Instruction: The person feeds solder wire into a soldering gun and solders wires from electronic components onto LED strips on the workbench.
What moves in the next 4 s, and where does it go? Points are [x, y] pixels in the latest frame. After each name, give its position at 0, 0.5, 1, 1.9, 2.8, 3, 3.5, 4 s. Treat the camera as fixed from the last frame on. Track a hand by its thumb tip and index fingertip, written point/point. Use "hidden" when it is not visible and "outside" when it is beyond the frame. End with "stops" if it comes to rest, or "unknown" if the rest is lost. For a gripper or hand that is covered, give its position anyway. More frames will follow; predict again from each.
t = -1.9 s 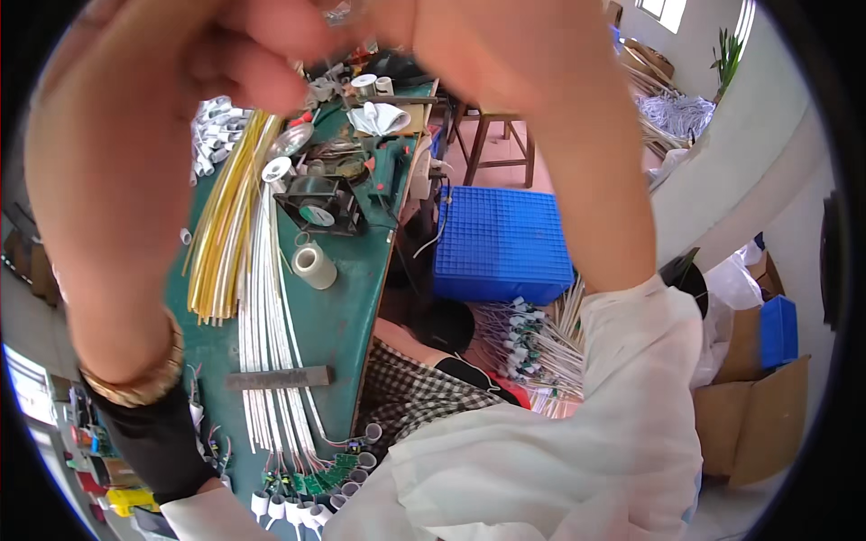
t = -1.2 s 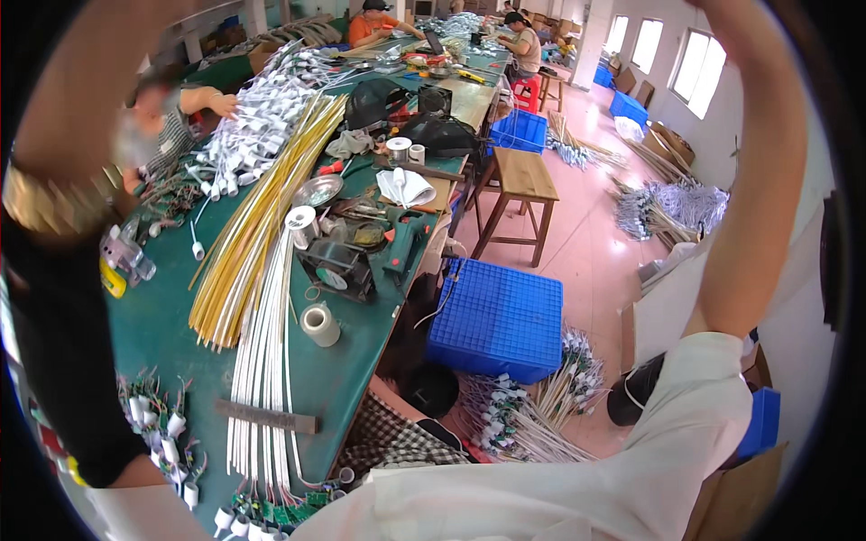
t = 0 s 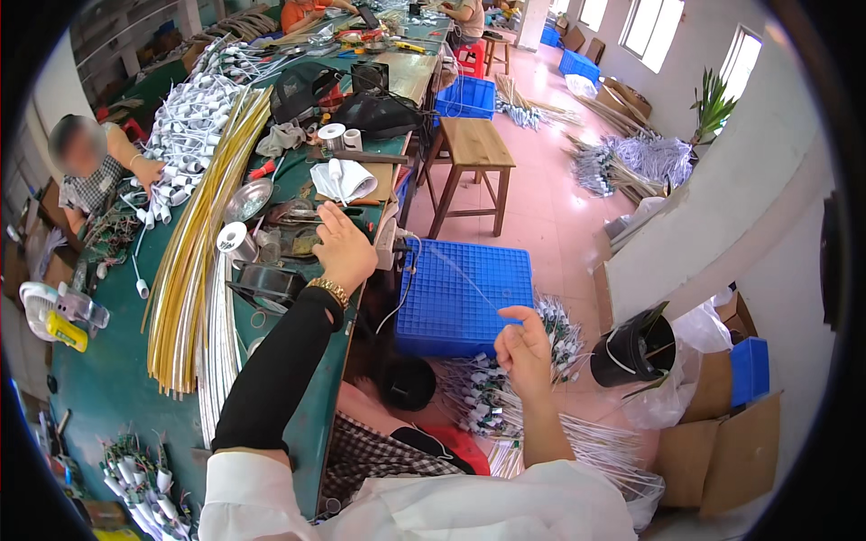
dark green soldering gun: [357, 223] [350, 203] [275, 267] [154, 332] [170, 315] [177, 313] [179, 318] [179, 320]
length of solder wire: [464, 276] [449, 298] [421, 336] [200, 412] [212, 351] [209, 355] [195, 372] [220, 360]
left hand: [366, 242]/[325, 212] [364, 227]/[336, 211] [316, 337]/[273, 265] [175, 361]/[144, 334] [192, 347]/[162, 325] [200, 345]/[172, 322] [205, 354]/[171, 331] [208, 357]/[164, 331]
right hand: [506, 325]/[500, 311] [487, 329]/[476, 325] [487, 358]/[481, 350] [242, 430]/[223, 427] [242, 358]/[220, 344] [235, 375]/[218, 356] [205, 370]/[181, 322] [235, 367]/[242, 365]

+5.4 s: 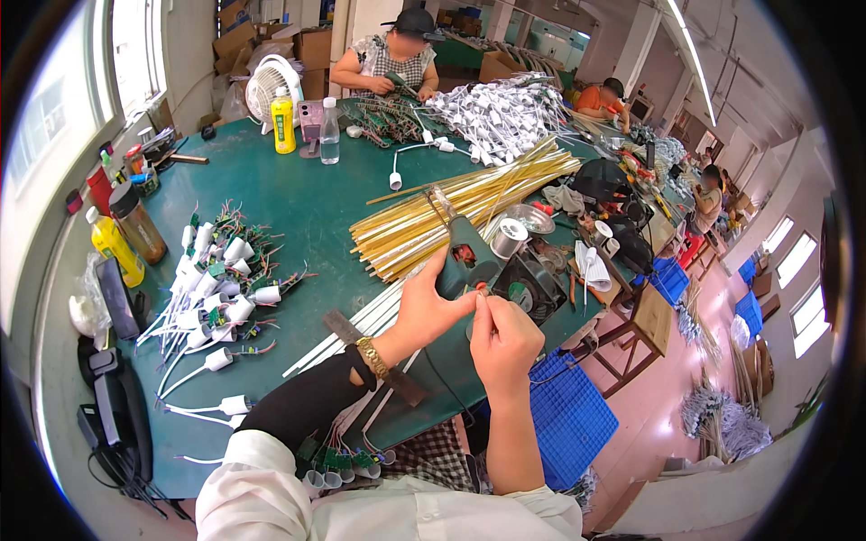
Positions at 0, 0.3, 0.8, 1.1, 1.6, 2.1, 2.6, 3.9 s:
dark green soldering gun: [465, 252] [462, 250] [465, 250] [469, 253] [475, 262] [478, 265] [504, 319] [518, 384]
length of solder wire: [483, 292] [485, 295] [488, 298] [492, 302] [494, 304] [503, 310] hidden hidden
left hand: [474, 293]/[455, 246] [474, 291]/[450, 243] [478, 289]/[453, 241] [483, 295]/[459, 244] [487, 302]/[462, 249] [488, 306]/[463, 256] [494, 374]/[506, 318] [138, 287]/[100, 276]
right hand: [484, 300]/[485, 305] [485, 286]/[490, 295] [490, 319]/[490, 314] [492, 319]/[491, 315] [497, 312]/[498, 312] [502, 323]/[508, 316] [501, 351]/[482, 322] [516, 371]/[506, 347]

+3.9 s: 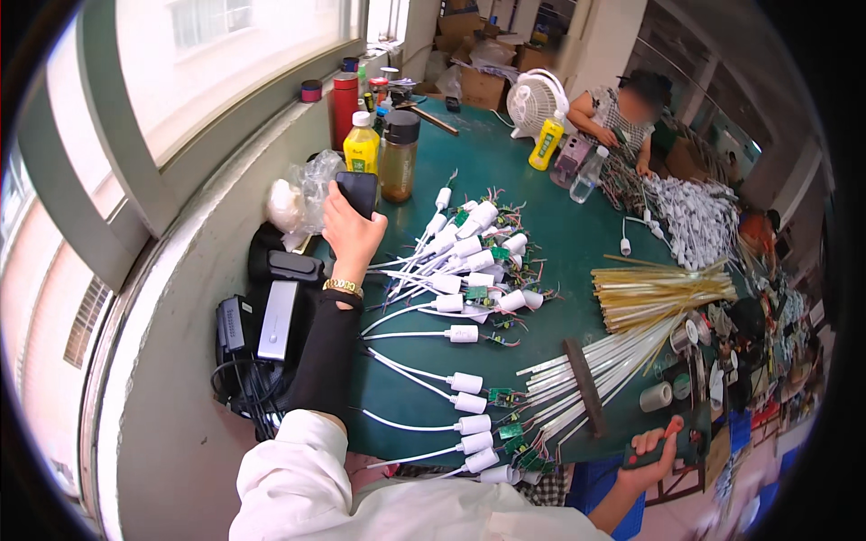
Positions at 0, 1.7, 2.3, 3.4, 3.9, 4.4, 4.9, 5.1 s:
dark green soldering gun: [673, 444] [663, 419] [605, 464] [572, 471] [569, 472] [568, 476] [575, 481] [578, 481]
left hand: [372, 215]/[331, 180] [480, 205]/[478, 203] [522, 376]/[521, 373] [514, 396]/[514, 391] stops
right hand: [677, 434]/[677, 416] [646, 430]/[649, 411] [581, 477]/[590, 452] [547, 493]/[547, 486] [548, 497]/[548, 485] [543, 503]/[548, 488] [545, 503]/[549, 495] [552, 490]/[550, 492]

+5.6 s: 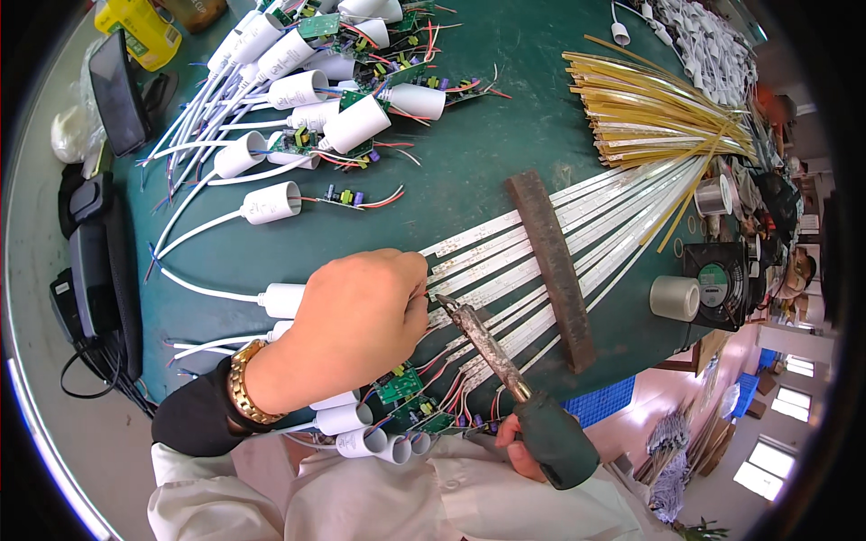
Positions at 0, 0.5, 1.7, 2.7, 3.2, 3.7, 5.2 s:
dark green soldering gun: [539, 417] [530, 420] [534, 409] [536, 407] [527, 409] [517, 411] [532, 415]
right hand: [502, 441]/[500, 427] [490, 451]/[500, 426] [490, 442]/[493, 426] [499, 435]/[502, 415] [491, 437]/[489, 416] [490, 428]/[497, 421] [498, 442]/[505, 411]

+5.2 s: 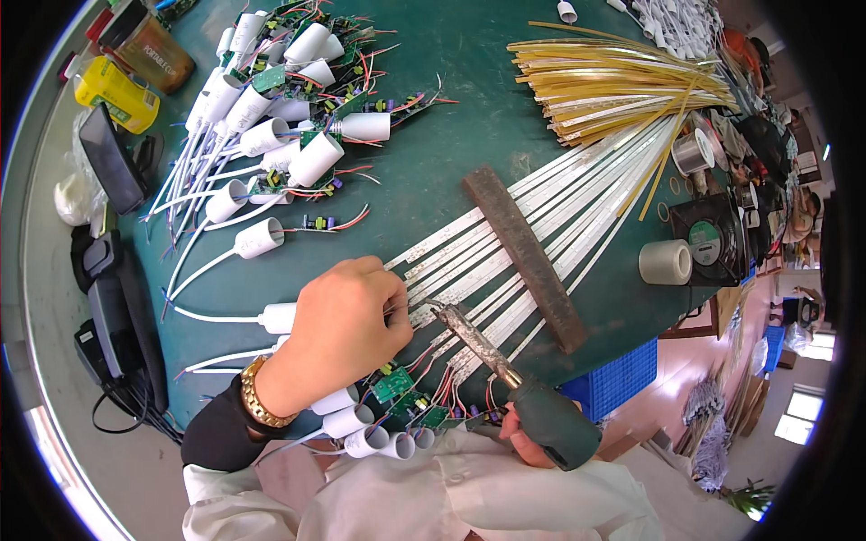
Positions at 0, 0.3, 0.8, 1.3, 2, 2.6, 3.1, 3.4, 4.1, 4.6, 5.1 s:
dark green soldering gun: [534, 402] [539, 397] [535, 398] [537, 400] [542, 395] [542, 396] [553, 392] [549, 395] [525, 401] [522, 401] [516, 405]
right hand: [505, 433]/[506, 400] [510, 439]/[508, 407] [507, 439]/[505, 402] [510, 445]/[509, 429] [506, 437]/[506, 395] [503, 438]/[505, 406] [511, 433]/[514, 399] [513, 434]/[515, 390] [496, 444]/[498, 418] stops

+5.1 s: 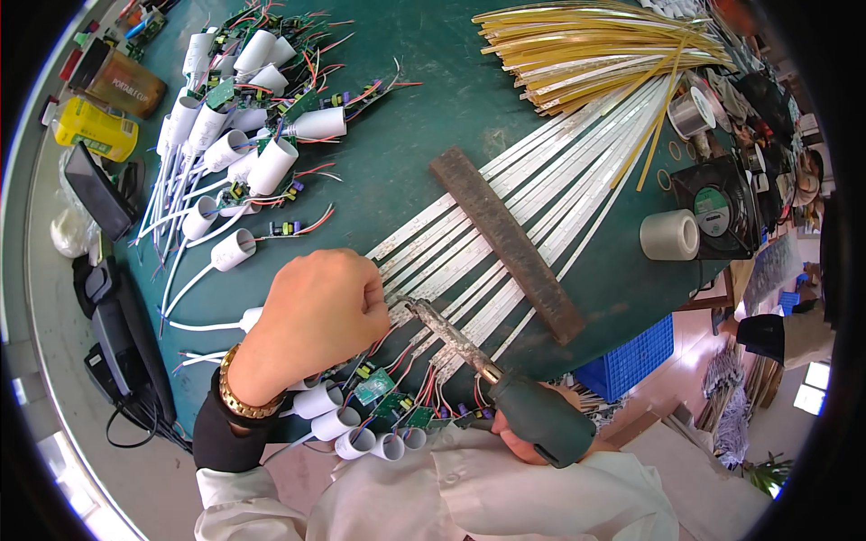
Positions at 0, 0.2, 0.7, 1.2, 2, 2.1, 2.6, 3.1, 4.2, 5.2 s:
dark green soldering gun: [517, 396] [514, 397] [516, 400] [541, 406] [553, 390] [554, 388] [575, 358] [584, 379] [566, 372] [546, 379]
white socket with cable and circuit board: [252, 319] [250, 320] [252, 319] [259, 313] [262, 303] [262, 303] [259, 310] [257, 315] [330, 408] [330, 408]
white socket with cable and circuit board: [233, 250] [233, 250] [233, 250] [233, 250] [233, 250] [233, 250] [233, 250] [233, 250] [233, 250] [317, 385]
left hand: [369, 312]/[361, 309] [369, 312]/[361, 309] [370, 311]/[360, 309] [373, 300]/[364, 299] [380, 294]/[368, 288] [381, 293]/[368, 287] [375, 300]/[365, 296] [372, 309]/[364, 303] [349, 305]/[346, 289] [349, 299]/[346, 293]
right hand: [500, 439]/[499, 404] [494, 443]/[491, 398] [491, 429]/[494, 416] [508, 426]/[513, 393] [518, 413]/[521, 406] [516, 412]/[518, 402] [537, 396]/[536, 361] [543, 417]/[545, 377] [525, 408]/[523, 377] [514, 430]/[510, 387]

